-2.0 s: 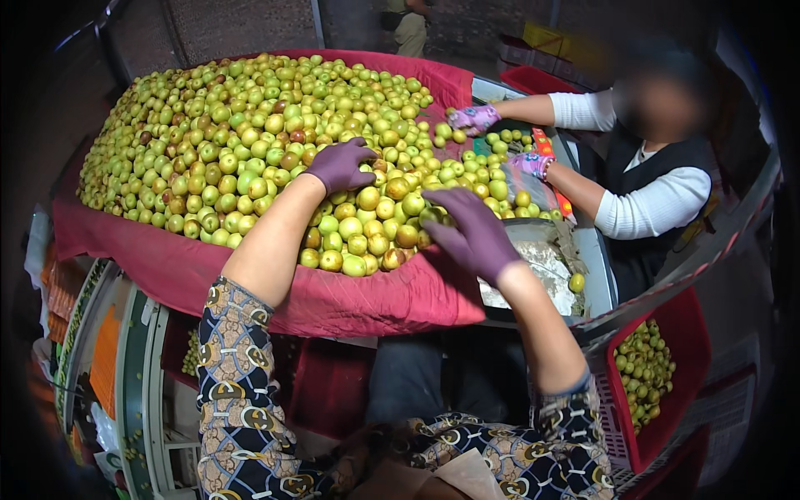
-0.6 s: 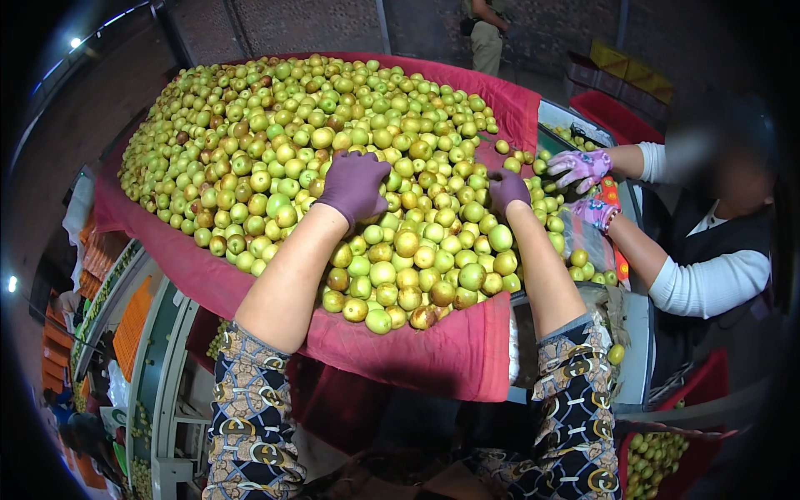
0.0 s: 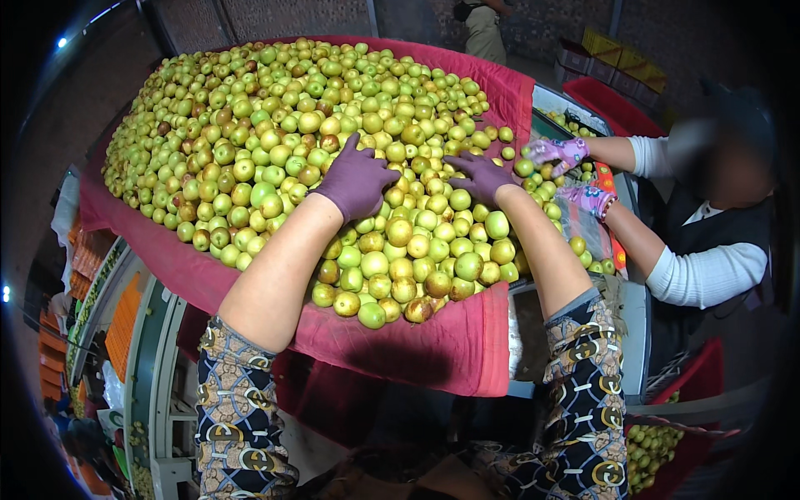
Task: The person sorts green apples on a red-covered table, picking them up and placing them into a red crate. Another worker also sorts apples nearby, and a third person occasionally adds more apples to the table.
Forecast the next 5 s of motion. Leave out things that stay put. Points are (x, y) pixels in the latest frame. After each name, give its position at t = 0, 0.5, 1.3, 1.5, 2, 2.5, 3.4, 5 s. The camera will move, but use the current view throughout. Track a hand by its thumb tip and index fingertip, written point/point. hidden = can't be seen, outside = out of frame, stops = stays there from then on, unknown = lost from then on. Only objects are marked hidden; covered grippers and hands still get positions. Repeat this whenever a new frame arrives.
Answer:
small green apple: hidden hidden hidden hidden hidden hidden (437, 107) outside
left hand: (374, 192)/(391, 179) (377, 192)/(389, 180) (375, 195)/(385, 180) (377, 194)/(384, 182) (377, 195)/(380, 186) (381, 194)/(390, 181) (383, 200)/(403, 186) (392, 177)/(399, 168)
right hand: (451, 185)/(446, 159) (454, 185)/(459, 152) (423, 202)/(401, 169) (411, 195)/(404, 167) (410, 194)/(411, 177) (490, 166)/(495, 163) (427, 117)/(430, 104) unknown

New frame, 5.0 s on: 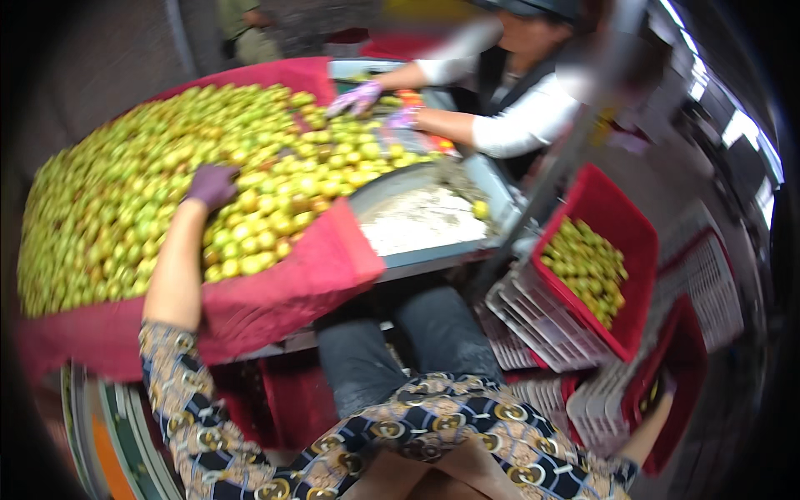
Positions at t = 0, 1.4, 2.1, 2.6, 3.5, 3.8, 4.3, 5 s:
left hand: (236, 183)/(239, 175) (240, 195)/(245, 180) (238, 201)/(240, 183) (258, 202)/(260, 184) (240, 199)/(232, 189) (228, 202)/(220, 195) stops
right hand: (677, 372)/(675, 371) (287, 210)/(270, 180) (294, 157)/(297, 141) (283, 156)/(285, 154) (268, 185)/(265, 158) (279, 167)/(273, 150) (286, 152)/(288, 142) (275, 160)/(279, 133)

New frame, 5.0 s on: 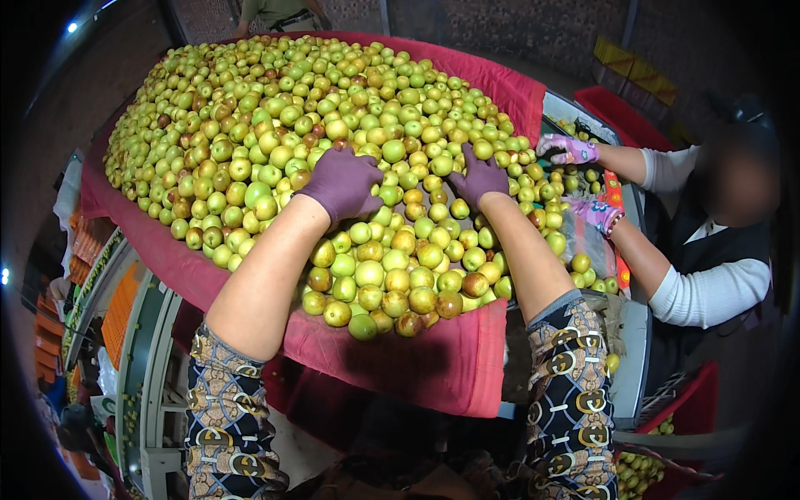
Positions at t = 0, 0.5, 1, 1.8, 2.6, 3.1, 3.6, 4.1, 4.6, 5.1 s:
small green apple: hidden hidden hidden hidden (433, 146) (458, 152) (471, 160) outside hidden hidden
left hand: (374, 201)/(369, 185) (373, 204)/(366, 188) (375, 203)/(367, 189) (376, 204)/(368, 189) (380, 206)/(370, 191) (377, 203)/(367, 188) (385, 192)/(383, 180) (382, 180)/(383, 163) (386, 179)/(392, 159) (387, 187)/(386, 172)
right hand: (448, 173)/(465, 144) (442, 173)/(446, 152) (412, 208)/(416, 170) (448, 157)/(457, 140) (428, 151)/(429, 140) (448, 162)/(451, 147) (473, 133)/(462, 145) outside unknown

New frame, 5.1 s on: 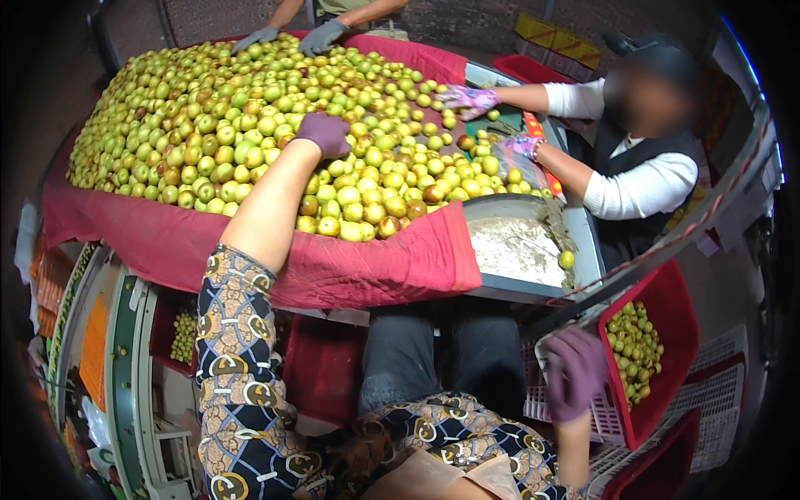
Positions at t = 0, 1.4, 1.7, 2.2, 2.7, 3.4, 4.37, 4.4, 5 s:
left hand: (341, 148)/(338, 139) (365, 149)/(359, 141) (366, 150)/(364, 138) (345, 160)/(341, 149) (342, 162)/(337, 152) (334, 148)/(332, 141) (357, 134)/(357, 132) (357, 134)/(357, 132) (354, 136)/(353, 139)
right hand: (552, 358)/(558, 340) (409, 127)/(406, 114) (411, 140)/(404, 126) (381, 165)/(367, 140) (375, 151)/(379, 121) (409, 136)/(404, 116) (385, 135)/(376, 125) (386, 135)/(377, 123) (393, 118)/(393, 103)

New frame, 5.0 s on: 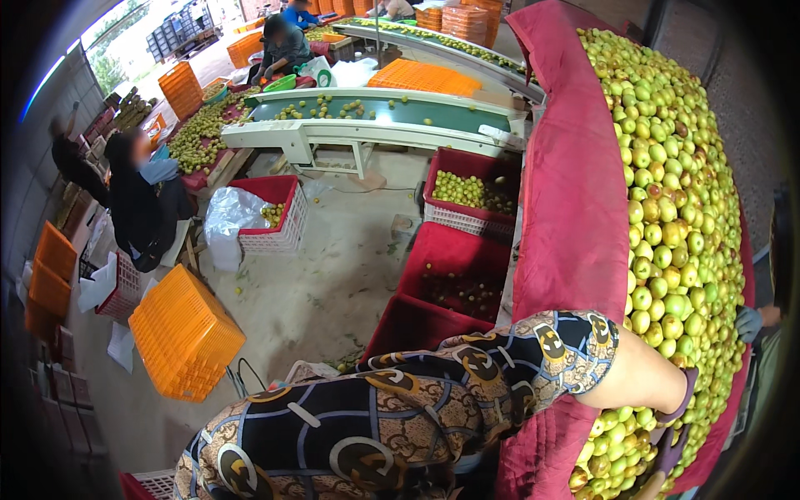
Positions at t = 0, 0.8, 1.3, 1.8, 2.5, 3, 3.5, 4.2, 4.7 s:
small yellow-green apple: hidden hidden hidden hidden hidden hidden hidden (695, 434) outside
left hand: (668, 412)/(665, 408) (656, 406)/(671, 395) (662, 396)/(672, 385) (661, 398)/(671, 384) (660, 402)/(670, 387) (656, 400)/(668, 389) (658, 407)/(667, 395) (659, 407)/(671, 397) (663, 394)/(679, 388)
right hand: (672, 431)/(686, 426) (630, 465)/(650, 452) (628, 428)/(647, 422) (625, 429)/(647, 420) (666, 410)/(671, 405) (684, 425)/(676, 432) (684, 408)/(690, 409) (687, 444)/(701, 422) outside

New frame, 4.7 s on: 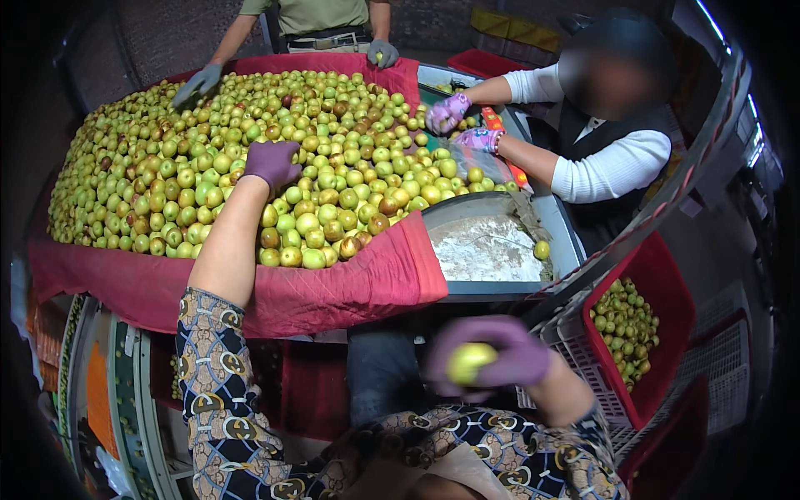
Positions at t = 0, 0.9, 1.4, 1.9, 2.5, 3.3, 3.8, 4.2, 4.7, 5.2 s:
left hand: (296, 170)/(294, 151) (297, 172)/(297, 154) (302, 180)/(300, 161) (297, 175)/(295, 158) (273, 153)/(268, 143) (311, 172)/(324, 166) (288, 157)/(288, 135) (247, 148)/(248, 130) (258, 162)/(261, 146) (350, 208)/(358, 191)
right hand: (470, 379)/(430, 364) (406, 293)/(394, 259) (331, 170)/(338, 137) (328, 163)/(333, 135) (331, 158)/(342, 149) (344, 144)/(346, 119) (360, 135)/(357, 120) (360, 134)/(363, 112) (353, 136)/(358, 126) (357, 139)/(363, 125)

